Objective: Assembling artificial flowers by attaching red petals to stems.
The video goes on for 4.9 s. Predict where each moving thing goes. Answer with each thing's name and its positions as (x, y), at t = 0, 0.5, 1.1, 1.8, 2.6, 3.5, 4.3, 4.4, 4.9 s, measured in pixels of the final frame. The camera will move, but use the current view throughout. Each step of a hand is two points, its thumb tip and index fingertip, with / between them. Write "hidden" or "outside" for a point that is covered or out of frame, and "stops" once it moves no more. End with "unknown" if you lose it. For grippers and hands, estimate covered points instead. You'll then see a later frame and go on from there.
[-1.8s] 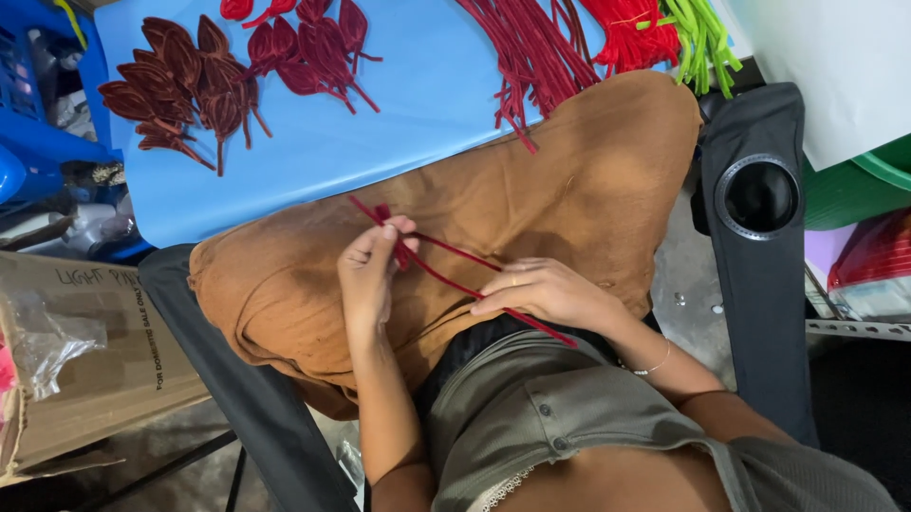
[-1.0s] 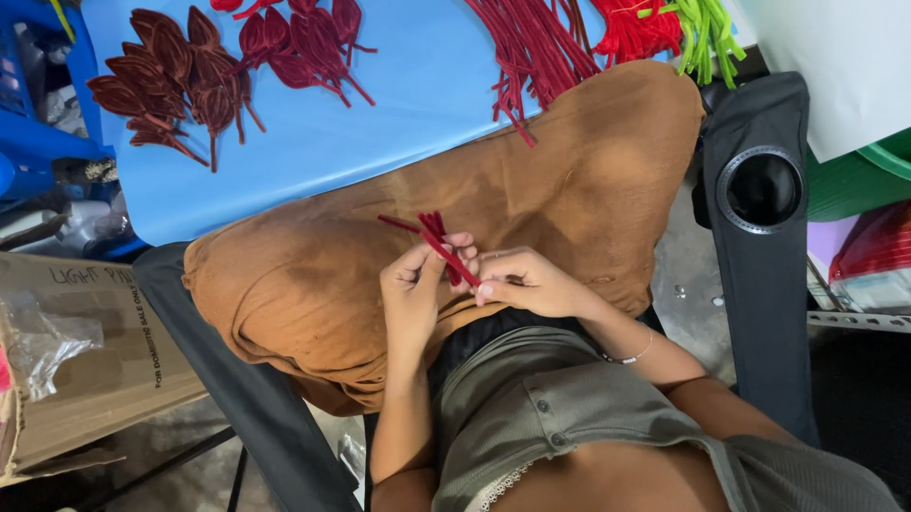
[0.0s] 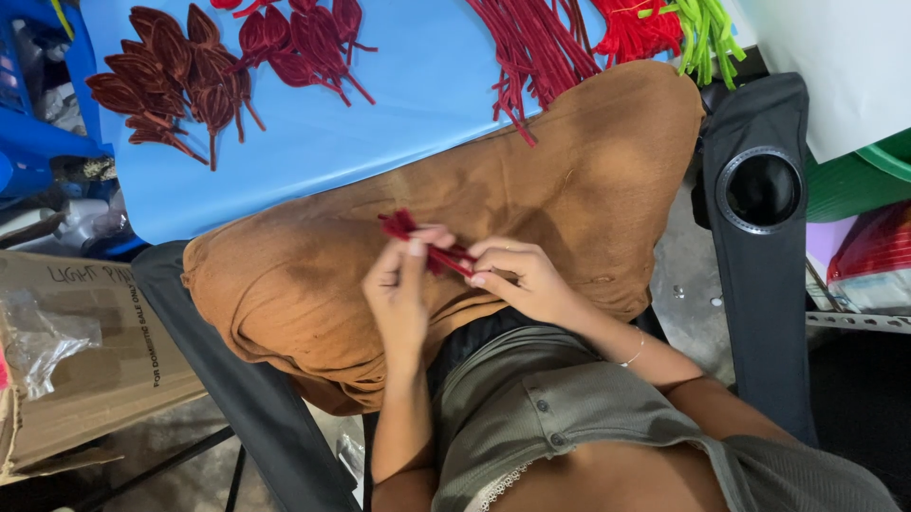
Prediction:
folded dark red pipe cleaner bundle: (416, 240) (396, 244) (404, 244) (401, 242) (398, 236) (424, 238) (433, 238) (432, 237) (449, 231)
dark red pipe cleaner: (438, 253) (419, 256) (428, 254) (427, 250) (426, 259) hidden hidden hidden hidden
left hand: (416, 238)/(442, 236) (389, 247)/(414, 245) (400, 248)/(425, 247) (399, 244)/(422, 242) (394, 237)/(410, 228) (435, 234)/(438, 225) (449, 243)/(453, 235) (445, 240)/(450, 234) (453, 242)/(458, 235)
right hand: (470, 275)/(472, 279) (471, 273)/(474, 264) (477, 251)/(485, 253) (483, 250)/(492, 231) (473, 288)/(465, 267) (452, 270)/(446, 259) (447, 268)/(459, 232) (448, 261)/(457, 235) (470, 231)/(476, 240)

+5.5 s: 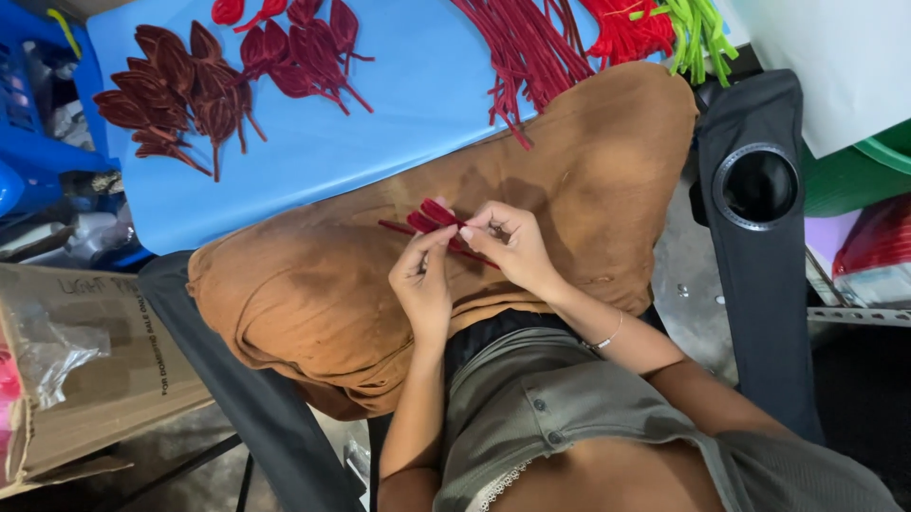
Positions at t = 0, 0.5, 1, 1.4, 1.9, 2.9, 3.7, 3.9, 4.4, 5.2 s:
folded dark red pipe cleaner bundle: (438, 220) (439, 225) (453, 230) (460, 241) (451, 262) (461, 254) (454, 256) (453, 249) (462, 250) (462, 245)
left hand: (446, 233)/(456, 228) (457, 234)/(459, 217) (464, 241)/(475, 229) (470, 258)/(442, 240) (481, 257)/(506, 248) (476, 269)/(493, 261) (465, 259)/(470, 224) (465, 250)/(468, 218) (461, 255)/(460, 220) (482, 247)/(497, 262)
right hand: (463, 232)/(466, 232) (463, 240)/(467, 244) (470, 251)/(459, 259) (463, 254)/(475, 274) (465, 277)/(474, 298) (463, 283)/(467, 304) (460, 281)/(465, 302) (459, 266)/(466, 286) (466, 273)/(468, 292) (470, 263)/(481, 286)

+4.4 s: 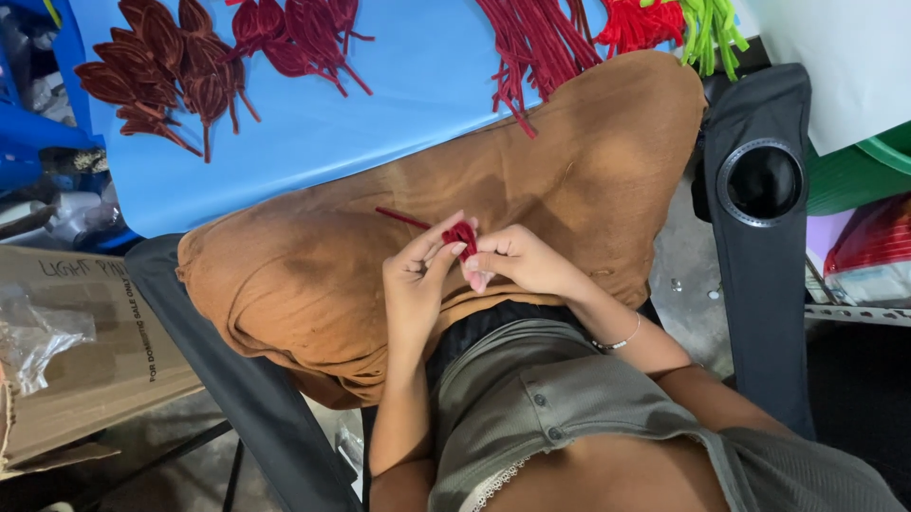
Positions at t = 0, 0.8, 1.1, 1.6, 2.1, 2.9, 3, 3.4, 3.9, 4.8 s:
folded dark red pipe cleaner bundle: (461, 239) (462, 234) (459, 234) (461, 235) (465, 239) (484, 247) (483, 247) (485, 248) (482, 258) (412, 221)
dark red pipe cleaner: (407, 219) (407, 219) (407, 219) (407, 219) (407, 219) (407, 219) (407, 219) (407, 219) (407, 219) (464, 257)
left hand: (461, 244)/(460, 208) (484, 236)/(499, 252) (481, 231)/(490, 268) (473, 264)/(497, 235) (481, 265)/(497, 250) (498, 274)/(513, 249) (497, 272)/(513, 250) (502, 278)/(515, 259) (500, 275)/(512, 255) (425, 232)/(432, 219)
right hand: (464, 263)/(466, 282) (470, 252)/(480, 276) (464, 256)/(473, 278) (464, 272)/(478, 298) (492, 227)/(478, 217) (482, 242)/(482, 232) (482, 240)/(482, 233) (475, 260)/(469, 237) (470, 247)/(466, 240) (468, 279)/(455, 277)

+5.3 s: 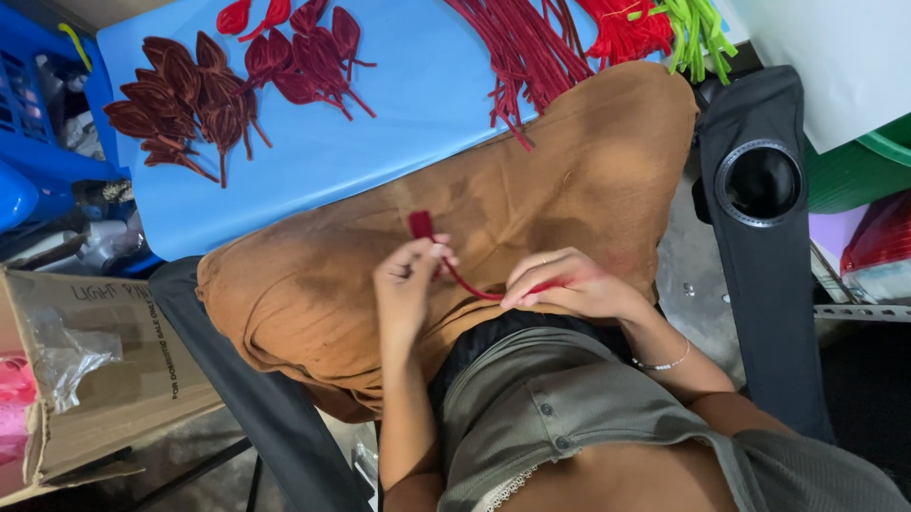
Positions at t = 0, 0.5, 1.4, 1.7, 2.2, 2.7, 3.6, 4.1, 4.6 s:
folded dark red pipe cleaner bundle: (424, 235) (443, 213) (477, 229) (488, 230) (481, 225) (497, 206) (482, 172) (482, 177) (483, 186)
dark red pipe cleaner: (495, 296) (527, 283) (507, 282) (509, 277) (511, 269) (514, 251) (512, 209) (513, 214) (509, 222)
left hand: (436, 248)/(442, 243) (452, 224)/(458, 214) (494, 232)/(501, 224) (503, 231)/(510, 225) (504, 240)/(507, 233) (505, 215)/(525, 208) (482, 175)/(503, 175) (481, 182)/(502, 181) (485, 194)/(505, 194)
right hand: (519, 301)/(505, 307) (572, 322)/(558, 325) (500, 260)/(500, 239) (496, 253)/(505, 251) (507, 261)/(510, 265) (511, 243)/(518, 247) (541, 235)/(537, 237) (549, 242)/(548, 229) (548, 244)/(552, 224)

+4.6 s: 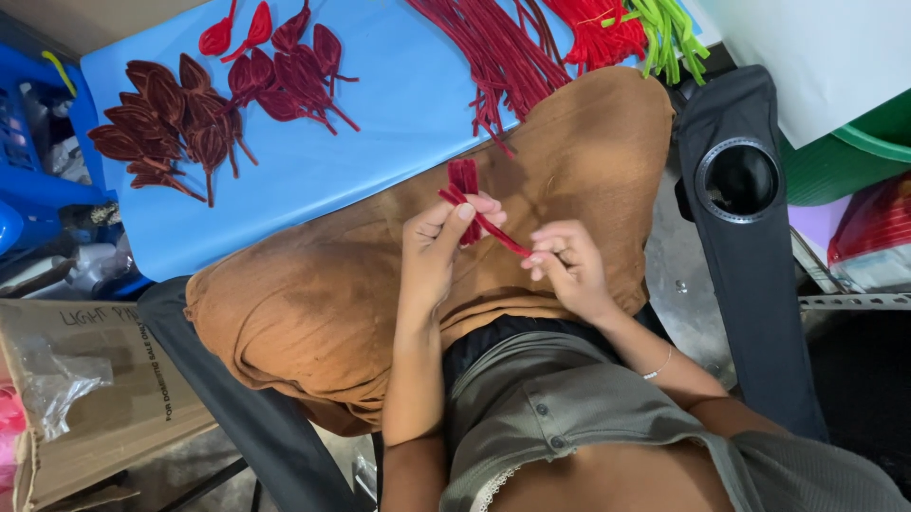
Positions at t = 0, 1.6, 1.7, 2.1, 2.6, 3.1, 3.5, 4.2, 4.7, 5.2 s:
folded dark red pipe cleaner bundle: (465, 196) (468, 200) (480, 203) (485, 205) (439, 203) (461, 216) (457, 215) (472, 226) (460, 225) (483, 234)
dark red pipe cleaner: (494, 230) (500, 236) (507, 238) (516, 245) (479, 230) (496, 227) (504, 233) (524, 236) (552, 214) (559, 225)
left hand: (468, 204)/(488, 203) (475, 208)/(495, 201) (489, 212)/(507, 204) (494, 216)/(512, 208) (453, 213)/(464, 196) (475, 225)/(487, 208) (475, 227)/(486, 214) (491, 236)/(506, 237) (484, 243)/(492, 222) (501, 255)/(515, 236)
right hand: (535, 250)/(538, 230) (643, 418)/(646, 408) (599, 490)/(597, 493) (553, 415)/(562, 395) (483, 253)/(483, 222) (528, 235)/(518, 223) (524, 241)/(521, 234) (536, 241)/(543, 235) (564, 221)/(567, 217) (573, 229)/(578, 227)

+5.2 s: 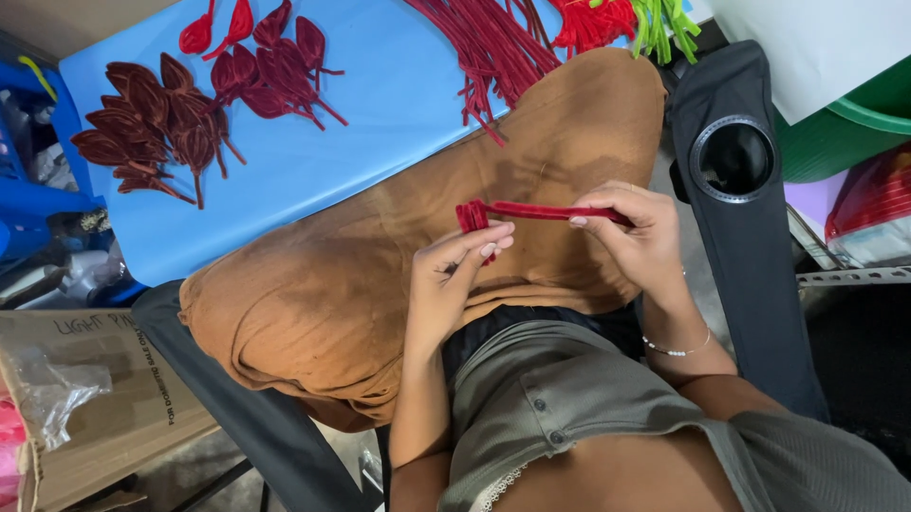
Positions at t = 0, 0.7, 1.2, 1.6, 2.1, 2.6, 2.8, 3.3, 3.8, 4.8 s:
folded dark red pipe cleaner bundle: (475, 225) (490, 234) (491, 238) (505, 237) (490, 227) (513, 236) (510, 237) (523, 261) (529, 252) (520, 239)
dark red pipe cleaner: (552, 212) (557, 214) (558, 215) (534, 221) (549, 215) (533, 215) (513, 223) (536, 242) (558, 181) (532, 159)
left hand: (494, 245)/(508, 225) (502, 258)/(523, 242) (503, 259)/(524, 242) (508, 260)/(534, 238) (497, 249)/(516, 227) (519, 261)/(539, 248) (515, 264)/(535, 246) (519, 281)/(545, 275) (528, 265)/(551, 262) (519, 255)/(549, 244)
right hand: (567, 216)/(572, 213) (575, 216)/(575, 216) (566, 219)/(564, 218) (542, 228)/(536, 225) (567, 220)/(560, 219) (538, 220)/(531, 223) (532, 210)/(504, 217) (503, 235)/(503, 250) (561, 132)/(552, 165) (517, 207)/(518, 202)

